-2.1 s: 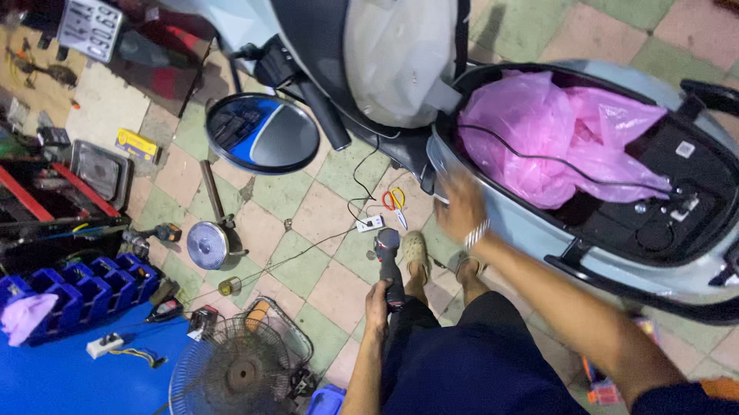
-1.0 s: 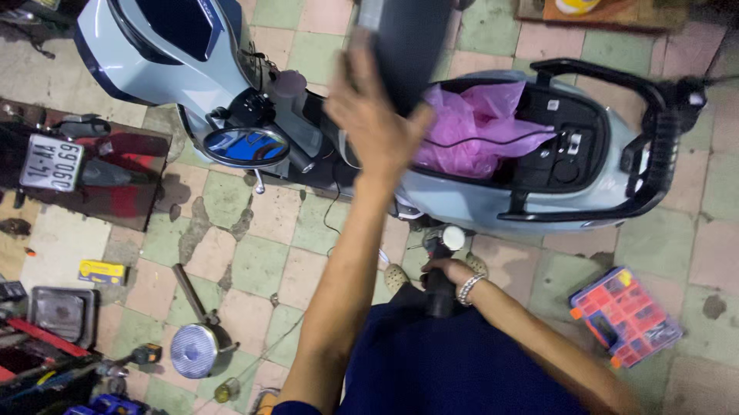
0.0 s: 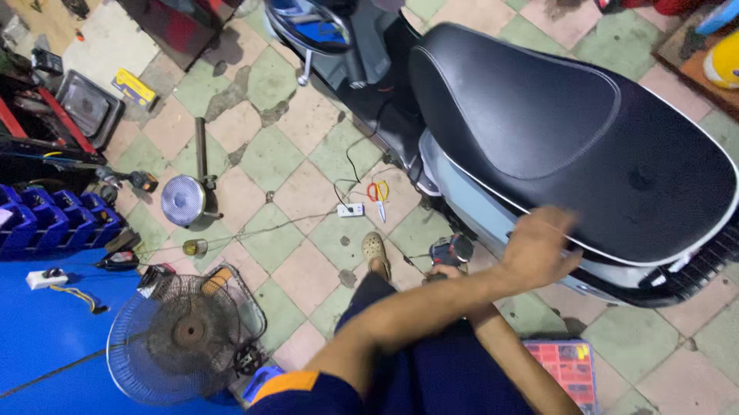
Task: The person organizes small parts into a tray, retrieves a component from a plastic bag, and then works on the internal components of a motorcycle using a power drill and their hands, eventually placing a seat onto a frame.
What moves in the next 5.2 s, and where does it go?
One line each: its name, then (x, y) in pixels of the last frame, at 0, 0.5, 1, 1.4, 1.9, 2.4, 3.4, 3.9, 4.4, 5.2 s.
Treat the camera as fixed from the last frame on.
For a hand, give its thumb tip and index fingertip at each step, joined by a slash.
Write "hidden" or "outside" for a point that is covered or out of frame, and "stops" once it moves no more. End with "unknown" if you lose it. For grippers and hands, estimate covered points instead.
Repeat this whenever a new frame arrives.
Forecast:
cordless power drill: (450, 256) (432, 254) (390, 246) (344, 214) (233, 228) (203, 249) (222, 257) (229, 243) (199, 259) (187, 319)
black hinged scooter seat with white trim: (572, 144) (584, 123) outside (436, 53) (436, 53) (436, 53) (436, 53) hidden hidden hidden
left hand: (573, 259)/(572, 217) (540, 186)/(540, 192) (379, 50)/(411, 51) (267, 253)/(275, 253) (250, 291)/(255, 287) (197, 295)/(202, 294) (176, 275)/(184, 274) (184, 272)/(191, 271) (191, 321)/(187, 325) (138, 347)/(114, 350)
right hand: (433, 271)/(427, 276) (415, 260)/(410, 264) (375, 241)/(374, 244) (331, 220)/(332, 216) (227, 239)/(228, 239) (193, 257)/(198, 256) (210, 262)/(216, 262) (219, 247)/(223, 248) (190, 267)/(197, 269) (183, 331)/(189, 332)

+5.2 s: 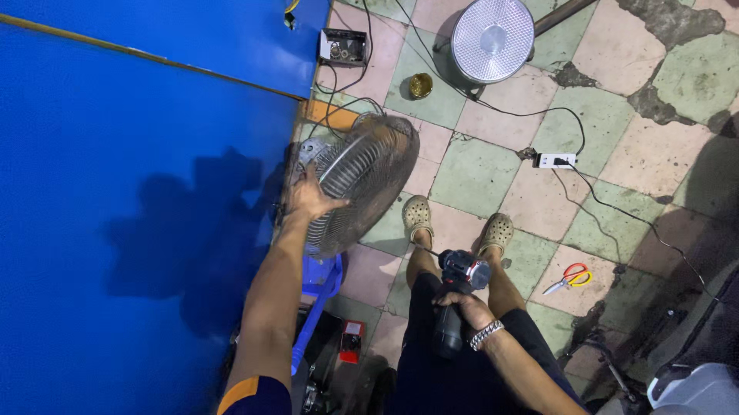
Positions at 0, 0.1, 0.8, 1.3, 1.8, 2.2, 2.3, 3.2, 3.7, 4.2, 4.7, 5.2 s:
cordless power drill: (456, 295) (456, 292) (470, 276) (499, 238) (506, 255) (511, 262) (513, 263) outside outside outside outside outside
metal floor fan: (356, 184) (355, 184) (361, 186) (367, 200) (375, 209) (384, 204) (383, 206) hidden hidden hidden hidden hidden
left hand: (345, 206)/(308, 158) (348, 198)/(306, 163) (355, 202)/(311, 188) (361, 216)/(329, 245) (374, 232)/(336, 254) (389, 228)/(337, 239) (389, 228)/(336, 241) (670, 107)/(669, 96) outside unknown
right hand: (442, 301)/(437, 300) (443, 297)/(438, 294) (456, 282)/(449, 271) (486, 249)/(479, 243) (493, 262)/(484, 253) (497, 270)/(489, 260) (498, 270)/(491, 259) outside outside outside outside outside

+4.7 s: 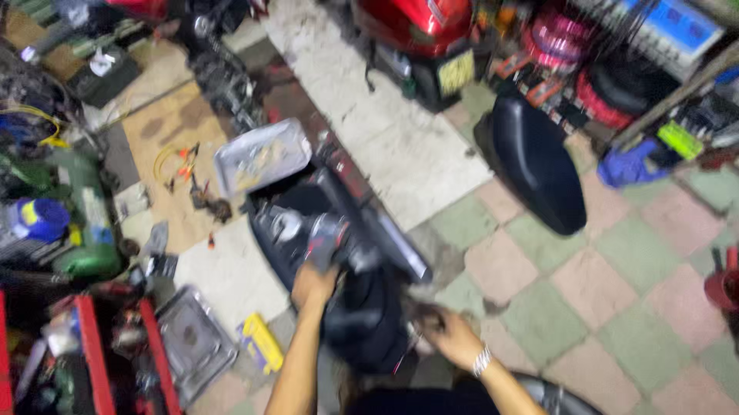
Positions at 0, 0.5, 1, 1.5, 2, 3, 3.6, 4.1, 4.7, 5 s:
left hand: (337, 269)/(314, 270) (337, 267)/(308, 263) (354, 161)/(341, 164) outside outside outside outside outside outside outside
right hand: (425, 333)/(429, 316) (488, 253)/(486, 241) (454, 163)/(450, 160) outside outside outside outside outside outside outside

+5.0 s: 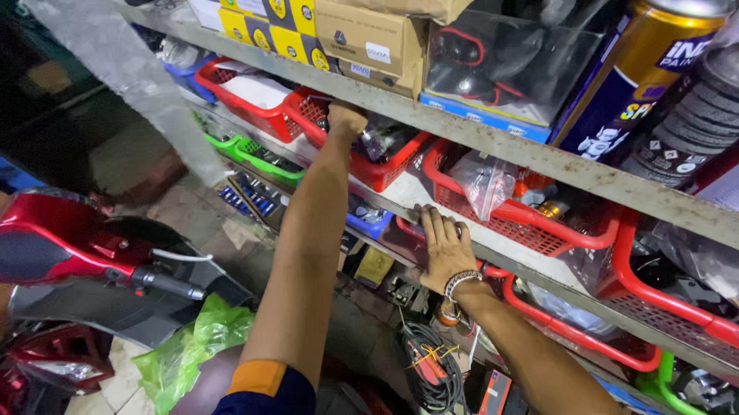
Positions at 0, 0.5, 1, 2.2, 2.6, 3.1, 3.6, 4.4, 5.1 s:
clear plastic bag with red print: (375, 136) (386, 139) (330, 205) outside outside outside outside hidden hidden
silver and black ignition lock: hidden hidden (317, 178) outside outside outside outside outside hidden
left hand: (366, 106)/(358, 92) (347, 105)/(343, 85) (283, 163)/(287, 153) outside outside outside outside outside unknown
right hand: (411, 273)/(428, 208) (416, 278)/(425, 209) (410, 279)/(425, 210) outside outside outside outside outside unknown

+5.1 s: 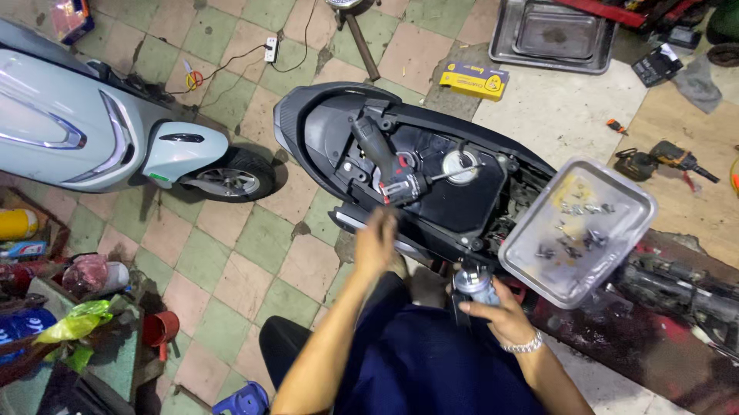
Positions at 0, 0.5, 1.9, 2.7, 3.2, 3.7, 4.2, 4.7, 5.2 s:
silver and black ignition lock: (473, 288) (383, 227) (273, 147) (262, 110) (292, 87) (283, 54) (321, 36) (412, 14) outside
small silver lock cylinder with key: hidden hidden hidden hidden (370, 102) (356, 33) (356, 31) (456, 5) hidden
left hand: (392, 217)/(393, 212) (336, 82)/(329, 72) (371, 113)/(375, 118) (381, 130)/(377, 133) (377, 104)/(376, 110) (360, 31)/(367, 52) (360, 34)/(361, 43) (461, 17)/(464, 26) (442, 17)/(438, 16)
right hand: (464, 308)/(460, 274) (361, 235)/(382, 215) (249, 135)/(277, 148) (246, 90)/(272, 116) (278, 68)/(302, 92) (273, 35)/(297, 61) (306, 20)/(335, 44) outside/(418, 35) outside/(393, 4)

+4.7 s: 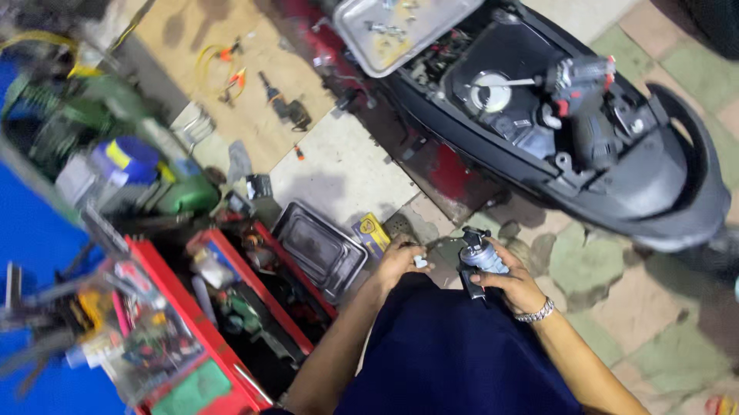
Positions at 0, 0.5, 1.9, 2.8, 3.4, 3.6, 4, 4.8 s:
silver and black ignition lock: (479, 259) (484, 307) (490, 227) (483, 235) (524, 300) (528, 288) (512, 255) (536, 282)
small silver lock cylinder with key: (420, 262) hidden (535, 169) hidden hidden hidden hidden hidden
left hand: (421, 249)/(419, 242) (443, 251)/(445, 255) (544, 183)/(545, 181) (523, 174)/(520, 177) (483, 256)/(475, 262) (496, 233)/(494, 228) (506, 173)/(531, 146) (498, 180)/(527, 159)
right hand: (478, 281)/(477, 241) (476, 320)/(488, 287) (482, 233)/(498, 208) (475, 243)/(489, 222) (514, 311)/(533, 280) (519, 299)/(540, 270) (498, 260)/(522, 240) (520, 283)/(549, 266)

